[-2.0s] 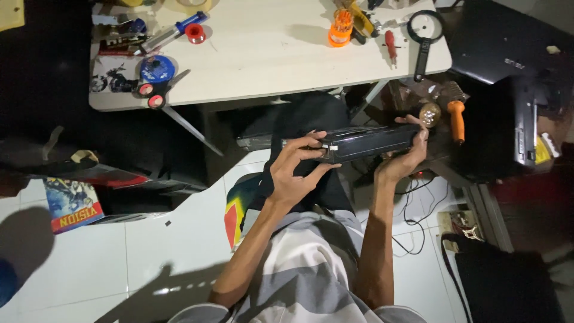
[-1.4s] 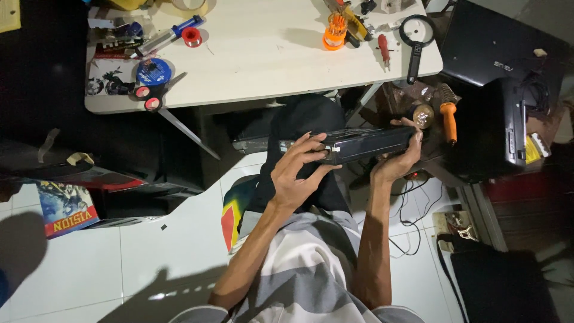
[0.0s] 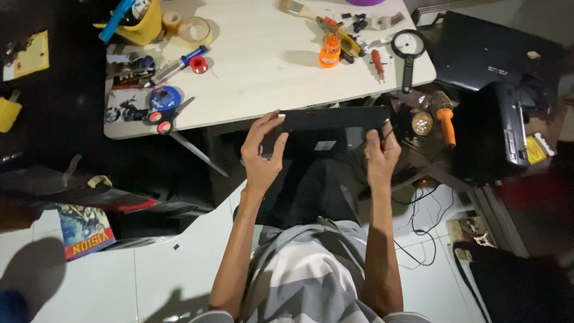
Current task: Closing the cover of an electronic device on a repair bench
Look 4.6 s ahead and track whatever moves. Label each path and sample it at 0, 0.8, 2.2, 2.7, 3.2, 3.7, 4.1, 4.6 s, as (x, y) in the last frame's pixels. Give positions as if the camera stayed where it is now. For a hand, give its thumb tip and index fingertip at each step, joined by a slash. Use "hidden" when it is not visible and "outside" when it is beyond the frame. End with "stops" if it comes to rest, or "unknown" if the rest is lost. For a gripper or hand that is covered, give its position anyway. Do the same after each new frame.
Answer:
black DVD player with Batman sticker: (326, 129) (321, 133) (320, 124) (318, 122) (316, 122) (316, 121) (317, 125) (315, 129)
small screwdriver with red and black handle: (384, 137) (375, 141) (368, 127) (365, 123) (368, 136) (371, 135) (376, 140) (381, 122)
left hand: (285, 132)/(282, 118) (334, 131)/(335, 123) (352, 147)/(333, 136) (343, 141)/(332, 128) (334, 117)/(328, 113) (334, 115)/(337, 96) (340, 122)/(342, 102) (347, 123)/(340, 107)
right hand: (374, 131)/(381, 116) (357, 134)/(372, 116) (376, 119)/(363, 108) (366, 120)/(371, 99) (360, 132)/(368, 114) (366, 127)/(368, 109) (373, 131)/(375, 114) (385, 132)/(376, 121)

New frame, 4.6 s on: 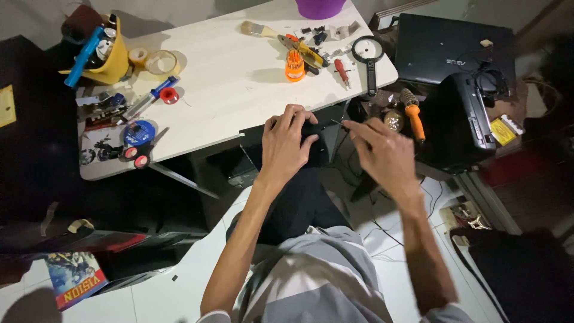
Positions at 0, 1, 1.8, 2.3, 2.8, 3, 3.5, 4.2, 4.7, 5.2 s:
black DVD player with Batman sticker: (289, 144) (292, 144) (298, 152) (322, 158) (322, 149) (321, 153) (307, 152) (291, 159) (301, 153) (303, 153)
small screwdriver with red and black handle: (350, 128) (359, 129) (355, 146) (353, 155) (348, 151) (348, 150) (331, 138) (330, 170) (330, 192) (335, 209)
left hand: (318, 134)/(310, 119) (320, 144)/(308, 130) (324, 156)/(315, 140) (325, 174)/(311, 142) (328, 165)/(307, 138) (326, 168)/(307, 144) (320, 161)/(294, 148) (292, 122)/(289, 108) (297, 114)/(293, 103) (295, 114)/(290, 106)
right hand: (355, 137)/(345, 128) (363, 130)/(372, 132) (352, 142)/(352, 129) (338, 148)/(339, 135) (330, 150)/(336, 126) (331, 152)/(333, 126) (315, 139)/(312, 115) (303, 133)/(299, 119) (336, 193)/(327, 176) (333, 212)/(326, 193)

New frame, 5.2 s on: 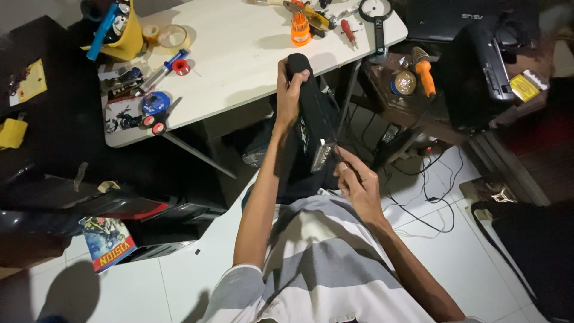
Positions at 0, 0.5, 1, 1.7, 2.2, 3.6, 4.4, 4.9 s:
small screwdriver with red and black handle: (345, 163) (345, 158) (342, 153) (345, 152) (350, 155) (348, 145) (352, 138) (354, 145)
left hand: (304, 73)/(299, 65) (303, 72)/(298, 64) (310, 81)/(304, 70) (314, 82)/(307, 72) (320, 83)/(311, 69) (316, 77)/(307, 64) (304, 72)/(300, 60) (306, 71)/(301, 67)
right hand: (343, 165)/(336, 149) (331, 153)/(332, 133) (325, 161)/(326, 151) (369, 142)/(343, 144) (370, 151)/(345, 150) (358, 147)/(351, 139) (335, 141)/(336, 134) (337, 143)/(342, 120)

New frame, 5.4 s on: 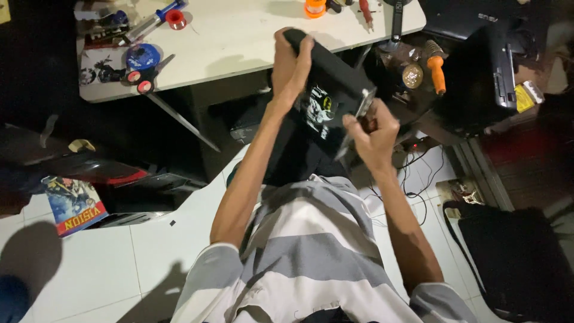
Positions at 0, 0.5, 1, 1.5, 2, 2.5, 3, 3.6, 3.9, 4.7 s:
black DVD player with Batman sticker: (328, 97) (330, 107) (310, 112) (303, 106) (300, 107) (301, 107) (297, 108) (296, 108) (300, 107) (308, 109)
small screwdriver with red and black handle: (370, 124) (356, 101) (340, 73) (377, 131) (372, 129) (367, 132) (358, 134) (358, 126) (348, 101) hidden
left hand: (308, 39)/(296, 36) (291, 51)/(300, 34) (276, 57)/(290, 65) (265, 54)/(280, 56) (263, 56)/(260, 51) (265, 58)/(250, 73) (259, 57)/(243, 77) (256, 57)/(243, 79) (265, 55)/(250, 77) (281, 54)/(262, 74)
right hand: (348, 114)/(361, 122) (313, 95)/(327, 76) (344, 76)/(338, 77) (366, 125)/(360, 116) (363, 119)/(359, 115) (344, 116)/(355, 114) (328, 119)/(346, 122) (328, 125)/(350, 116) (353, 103)/(354, 103) (364, 98)/(363, 111)

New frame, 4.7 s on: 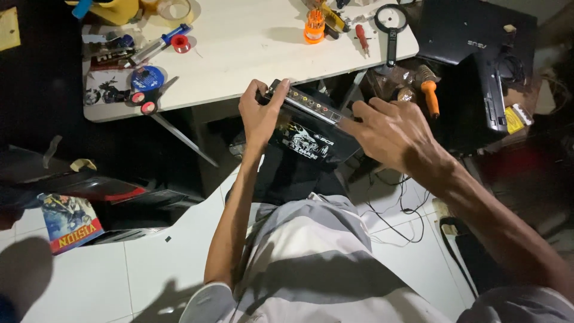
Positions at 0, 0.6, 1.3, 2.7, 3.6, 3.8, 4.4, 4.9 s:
black DVD player with Batman sticker: (309, 131) (311, 130) (307, 127) (295, 119) stops
small screwdriver with red and black handle: hidden hidden (365, 118) (344, 79) (345, 72) (343, 73) (344, 75) (345, 77)
left hand: (284, 79)/(265, 97) (291, 77)/(270, 95) (277, 74)/(260, 92) (254, 86)/(248, 93) (260, 92)/(249, 90) (260, 94)/(250, 91) stops
right hand: (363, 122)/(362, 134) (359, 121)/(370, 135) (358, 118)/(362, 121) (333, 79)/(327, 69) (333, 75)/(330, 73) (329, 75)/(339, 81) (333, 73)/(333, 80) (327, 83)/(332, 79)

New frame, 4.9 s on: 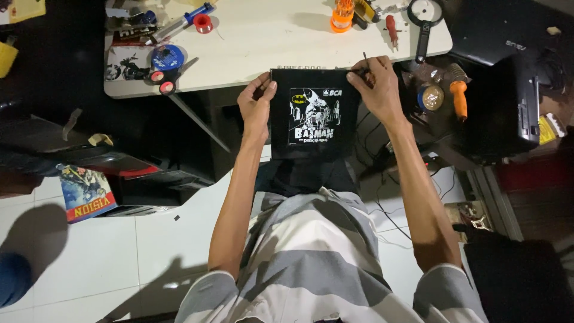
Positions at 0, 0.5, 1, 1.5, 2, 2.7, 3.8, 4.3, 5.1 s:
black DVD player with Batman sticker: (313, 113) (315, 114) (315, 114) (314, 120) (319, 131) (320, 133) (326, 130) (326, 136) (311, 139)
small screwdriver with red and black handle: (369, 70) (368, 62) (371, 65) hidden hidden hidden hidden (385, 111) (364, 100)
left hand: (275, 84)/(269, 74) (277, 83)/(271, 69) (277, 80)/(275, 67) (272, 90)/(278, 94) (275, 108)/(286, 122) (277, 108)/(284, 126) (284, 145)/(289, 142) (282, 161)/(287, 150) (264, 149)/(274, 147)
right hand: (350, 75)/(355, 71) (358, 61)/(365, 79) (365, 55)/(363, 73) (371, 59)/(361, 79) (353, 72)/(364, 100) (366, 75)/(366, 108) (380, 82)/(383, 84) (362, 98)/(368, 98) (350, 89)/(354, 87)

